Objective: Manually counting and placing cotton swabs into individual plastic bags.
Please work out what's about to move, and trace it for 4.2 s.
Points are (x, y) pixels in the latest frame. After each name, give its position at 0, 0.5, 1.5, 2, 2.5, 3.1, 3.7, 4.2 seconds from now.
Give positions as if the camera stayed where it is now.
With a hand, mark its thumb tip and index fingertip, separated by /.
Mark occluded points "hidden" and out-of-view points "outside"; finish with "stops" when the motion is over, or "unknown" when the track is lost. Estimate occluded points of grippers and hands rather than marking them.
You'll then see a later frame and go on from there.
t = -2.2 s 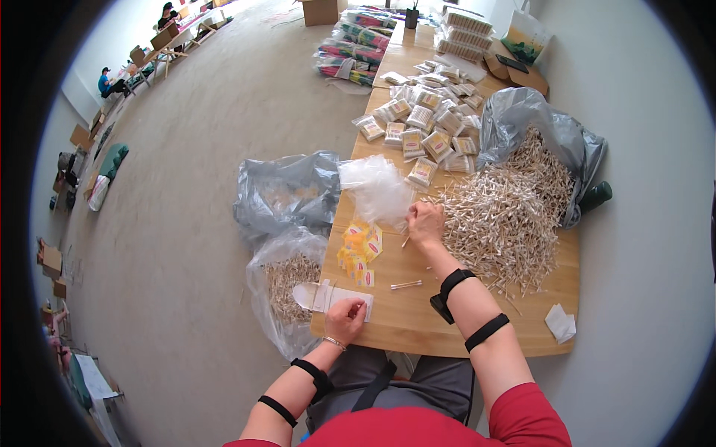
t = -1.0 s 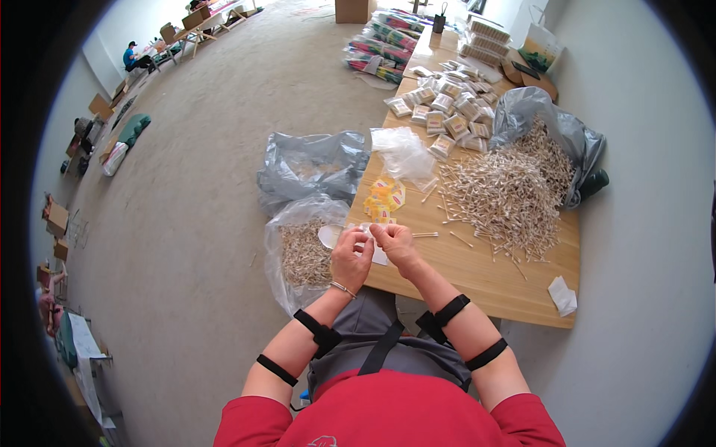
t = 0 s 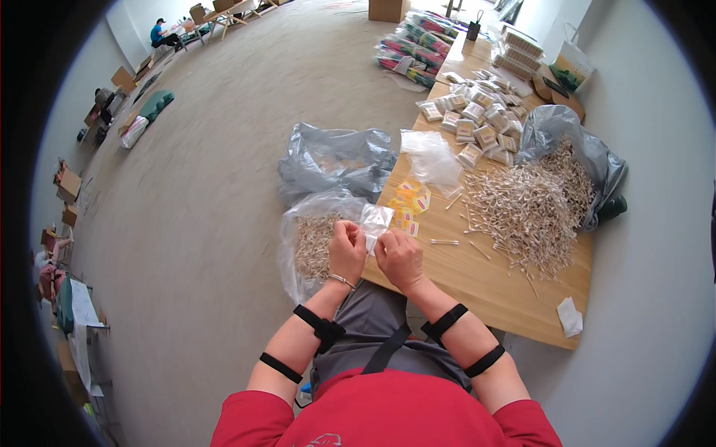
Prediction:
small clear plastic bag: (376, 223) (357, 220) (332, 219) (332, 225) (339, 228) (346, 227) stops
left hand: (362, 230)/(354, 229) (349, 236)/(344, 233) (336, 235)/(335, 237) (345, 241)/(344, 241) (352, 245)/(353, 253) (387, 257)/(388, 234) (444, 262)/(451, 257) (445, 222)/(447, 220)
right hand: (378, 241)/(384, 245) (366, 242)/(371, 244) (356, 224)/(356, 223) (355, 224)/(356, 221) (361, 226)/(362, 227) (461, 210)/(470, 195) (472, 265)/(479, 251) (483, 261)/(487, 259)

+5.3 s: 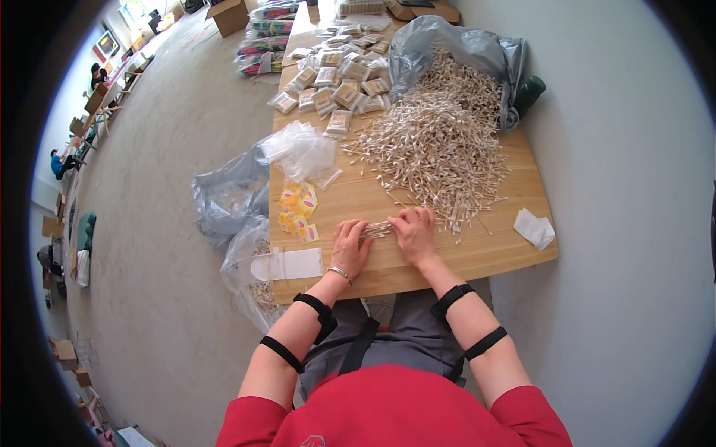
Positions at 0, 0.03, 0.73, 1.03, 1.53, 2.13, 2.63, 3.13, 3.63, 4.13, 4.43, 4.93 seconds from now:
bunch of cotton swabs: (378, 229) (379, 229) (376, 231) (381, 232) (381, 235) (372, 232) (373, 231) (371, 222) (382, 233) (364, 235) stops
left hand: (369, 240)/(365, 223) (369, 240)/(365, 223) (370, 233)/(370, 225) (365, 229)/(365, 226) (374, 245)/(369, 231) (372, 245)/(360, 217) (369, 244)/(364, 221) (389, 243)/(368, 209) (392, 259)/(375, 221) (342, 234)/(331, 216) stops
right hand: (396, 227)/(392, 219) (397, 226)/(394, 219) (385, 228)/(384, 224) (398, 228)/(398, 225) (405, 216)/(405, 213) (386, 225)/(384, 206) (404, 226)/(403, 208) (401, 226)/(400, 211) (405, 225)/(403, 209) (356, 262)/(369, 219) (357, 260)/(366, 219) (370, 250)/(375, 216)

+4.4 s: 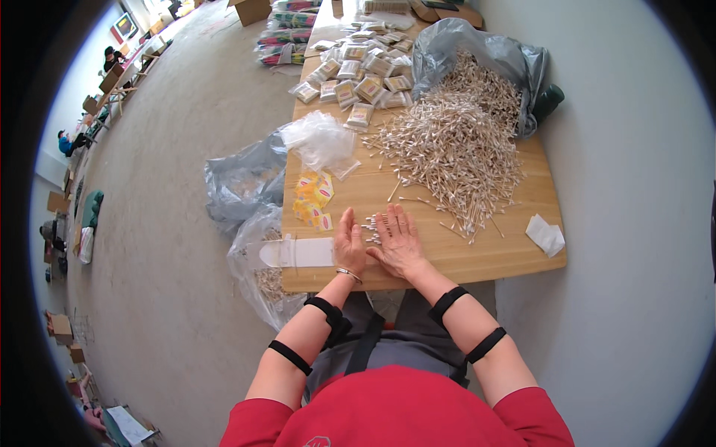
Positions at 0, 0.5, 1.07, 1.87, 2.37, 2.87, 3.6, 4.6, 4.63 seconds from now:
left hand: (355, 224)/(347, 207) (352, 222)/(348, 205) (354, 220)/(354, 205) (349, 216)/(350, 203) (350, 215)/(351, 202) (363, 224)/(364, 210) (354, 225)/(356, 209) (342, 224)/(348, 210) (341, 224)/(348, 210)
right hand: (367, 254)/(380, 213) (382, 244)/(389, 210) (383, 234)/(397, 203) (373, 260)/(380, 222) (378, 241)/(383, 215) (393, 225)/(392, 210) (394, 228)/(393, 211) (371, 264)/(383, 225) (373, 261)/(384, 224)

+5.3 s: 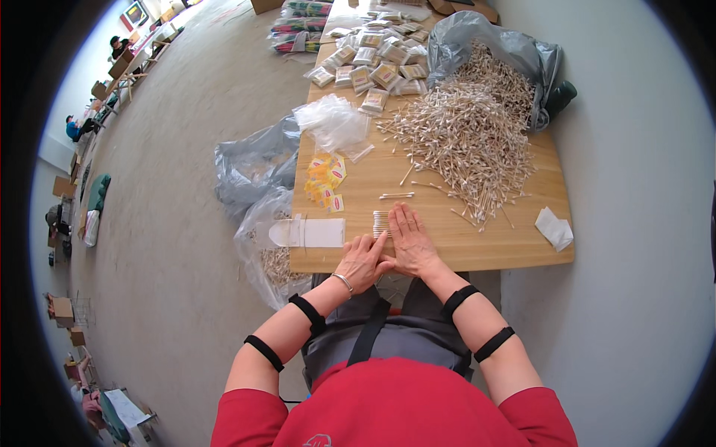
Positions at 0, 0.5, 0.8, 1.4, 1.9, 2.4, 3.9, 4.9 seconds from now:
bunch of cotton swabs: (386, 226) (386, 227) (386, 225) (386, 225) (387, 225) (388, 226) (374, 232) (336, 234)
left hand: (390, 265)/(385, 234) (393, 265)/(385, 231) (395, 265)/(385, 228) (396, 259)/(384, 225) (399, 253)/(384, 221) (385, 245)/(381, 216) (361, 217)/(361, 200) (312, 220)/(321, 205)

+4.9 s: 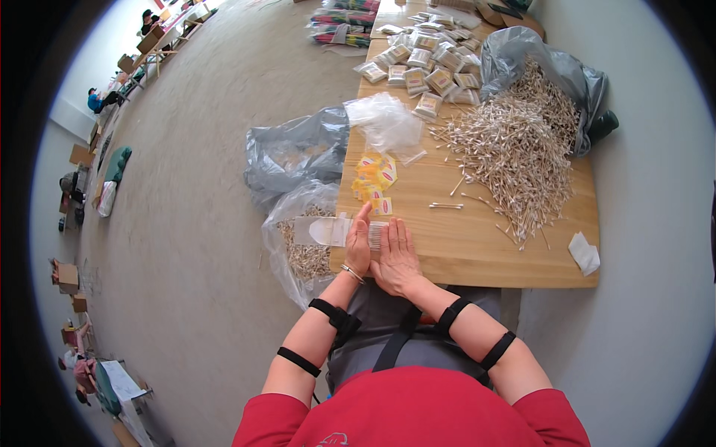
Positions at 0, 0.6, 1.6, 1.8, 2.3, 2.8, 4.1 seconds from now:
small clear plastic bag: (312, 231) (315, 230) (316, 229) (317, 230) (334, 231) stops
bunch of cotton swabs: (380, 236) (361, 233) (322, 229) (320, 230) (334, 231) stops
yellow label card: (384, 206) (384, 206) (384, 206) (384, 206) (389, 201) (378, 214) (334, 230)
left hand: (359, 218)/(368, 203) (328, 241)/(334, 212) (320, 222)/(318, 217) (326, 220)/(329, 221) stops
right hand: (371, 263)/(387, 225) (357, 259)/(375, 221) (320, 254)/(342, 216) (318, 254)/(340, 217) (385, 213)/(391, 193) (380, 209)/(380, 209) (347, 223)/(352, 214)

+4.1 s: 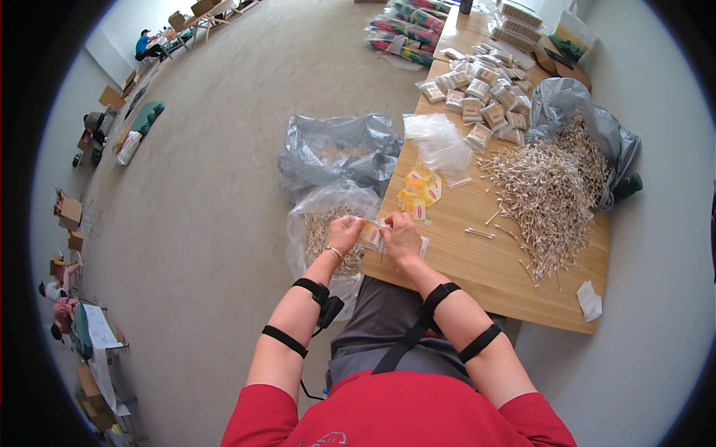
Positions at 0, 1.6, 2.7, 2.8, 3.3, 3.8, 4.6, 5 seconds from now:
bunch of cotton swabs: hidden (520, 254) (472, 255) (473, 256) (470, 259) (466, 256) (477, 259) (472, 255)
left hand: (362, 220)/(363, 224) (467, 248)/(469, 239) (473, 260)/(477, 246) (473, 260)/(478, 244) (465, 265)/(468, 256) (464, 262)/(466, 253) (464, 264)/(469, 253) (465, 262)/(471, 240)
right hand: (381, 229)/(387, 222) (518, 261)/(524, 257) (489, 250)/(491, 247) (487, 251)/(490, 247) (483, 247)/(485, 239) (472, 253)/(472, 251) (511, 258)/(515, 254) (481, 250)/(481, 246)

